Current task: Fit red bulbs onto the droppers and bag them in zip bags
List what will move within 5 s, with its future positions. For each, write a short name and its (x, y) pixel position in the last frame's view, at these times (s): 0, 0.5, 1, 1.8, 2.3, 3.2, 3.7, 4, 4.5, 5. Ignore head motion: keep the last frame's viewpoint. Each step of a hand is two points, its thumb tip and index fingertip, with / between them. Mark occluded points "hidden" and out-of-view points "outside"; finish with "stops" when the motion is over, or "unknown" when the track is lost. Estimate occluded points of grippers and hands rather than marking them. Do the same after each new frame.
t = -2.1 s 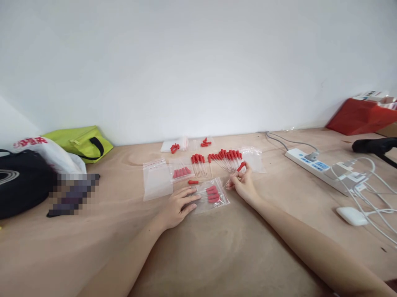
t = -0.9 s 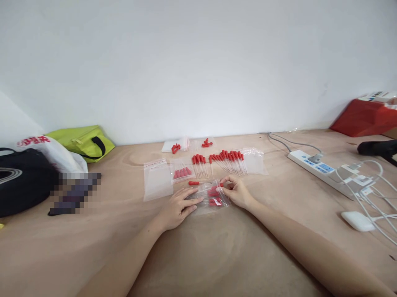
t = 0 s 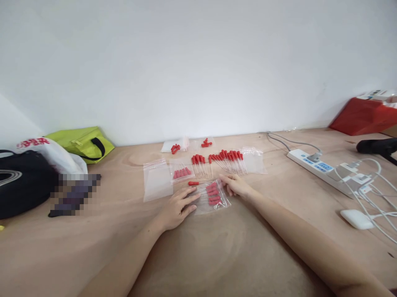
clear zip bag: (209, 196) (212, 191) (186, 171) (180, 171) stops
clear zip bag: (158, 181) (158, 179) (153, 183) (191, 204) (199, 200) (200, 199) (200, 199) (200, 198) (200, 199) (204, 193)
dropper with red bulb: (198, 183) (198, 183) (198, 183) (223, 173) (236, 176) (231, 178) (223, 183) (214, 192) (204, 200) (208, 192)
left hand: (194, 206)/(201, 196) (170, 185)/(169, 180) (148, 190)/(140, 183) (181, 199)/(183, 194) (205, 214)/(206, 197) unknown
right hand: (217, 181)/(219, 186) (223, 175)/(224, 180) (195, 162)/(197, 166) (227, 179)/(223, 164) (233, 174)/(244, 166) (230, 175)/(238, 169) (227, 178)/(229, 176) (219, 193)/(222, 189) (212, 201)/(214, 199) (216, 194)/(215, 191)

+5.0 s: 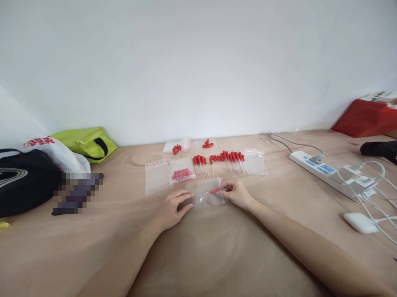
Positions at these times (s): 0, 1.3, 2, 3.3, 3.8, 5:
dropper with red bulb: hidden (227, 162) (230, 178) (208, 193) (208, 193) hidden
dropper with red bulb: hidden hidden hidden (206, 164) (237, 173) (209, 193)
right hand: (217, 194)/(216, 192) (225, 162)/(231, 149) (232, 174)/(233, 171) (205, 167)/(205, 166) (233, 169)/(242, 158) (217, 188)/(217, 182)

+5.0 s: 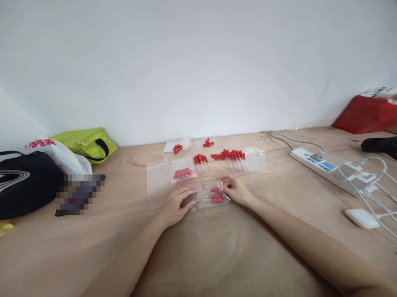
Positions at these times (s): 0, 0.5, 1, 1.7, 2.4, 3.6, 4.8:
dropper with red bulb: hidden (209, 165) (213, 171) (221, 182) hidden hidden hidden
dropper with red bulb: hidden hidden hidden hidden (218, 161) (231, 174) (210, 188)
right hand: (218, 187)/(218, 181) (213, 168)/(212, 162) unknown

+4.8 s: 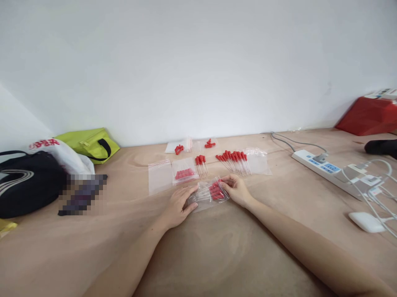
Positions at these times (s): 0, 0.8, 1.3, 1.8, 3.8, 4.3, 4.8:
clear zip bag: (208, 193) (211, 196) (216, 181) (186, 171) stops
clear zip bag: hidden (160, 177) (159, 177) (155, 195) (207, 194) stops
left hand: (195, 203)/(199, 188) (196, 204)/(202, 196) (169, 186)/(163, 179) (197, 209)/(182, 205) (209, 213)/(211, 199) (203, 204)/(207, 198) (200, 202)/(203, 192)
right hand: (219, 183)/(222, 182) (218, 185)/(221, 186) (230, 168)/(232, 174) (196, 164)/(201, 169) (221, 194)/(223, 187) (222, 192)/(225, 192) (222, 186)/(226, 197)

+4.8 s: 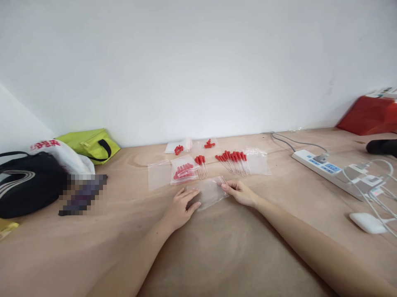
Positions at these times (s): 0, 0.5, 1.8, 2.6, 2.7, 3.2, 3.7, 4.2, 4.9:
dropper with red bulb: hidden hidden (237, 171) (225, 184) (222, 188) (211, 192) stops
dropper with red bulb: hidden hidden hidden hidden hidden hidden (219, 164) (242, 171) (216, 186)
right hand: (221, 187)/(225, 198) (204, 172)/(209, 164) (234, 170)/(244, 154) (228, 182)/(232, 180) (226, 188)/(229, 185) (227, 185)/(224, 188) (217, 167)/(217, 162) (240, 168)/(249, 159) (222, 183)/(221, 178)

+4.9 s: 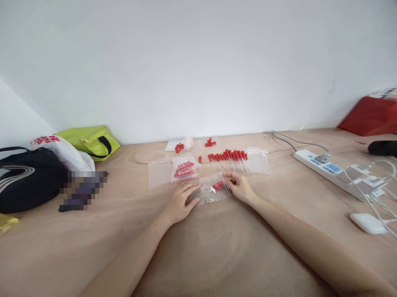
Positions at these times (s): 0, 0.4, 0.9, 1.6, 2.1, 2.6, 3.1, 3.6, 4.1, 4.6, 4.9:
dropper with red bulb: hidden hidden (229, 156) (224, 178) (212, 186) hidden hidden hidden hidden hidden hidden
dropper with red bulb: hidden hidden hidden (215, 165) (215, 165) (213, 164) (244, 169) (223, 178) (211, 187) hidden hidden
right hand: (223, 181)/(222, 177) (221, 165)/(220, 162) (228, 161)/(232, 146) (229, 172)/(233, 170) (223, 179)/(221, 181) (215, 165)/(212, 159) (244, 166)/(248, 160) (230, 171)/(231, 169) (220, 179)/(219, 182) (213, 166)/(213, 164) (206, 164)/(205, 160)

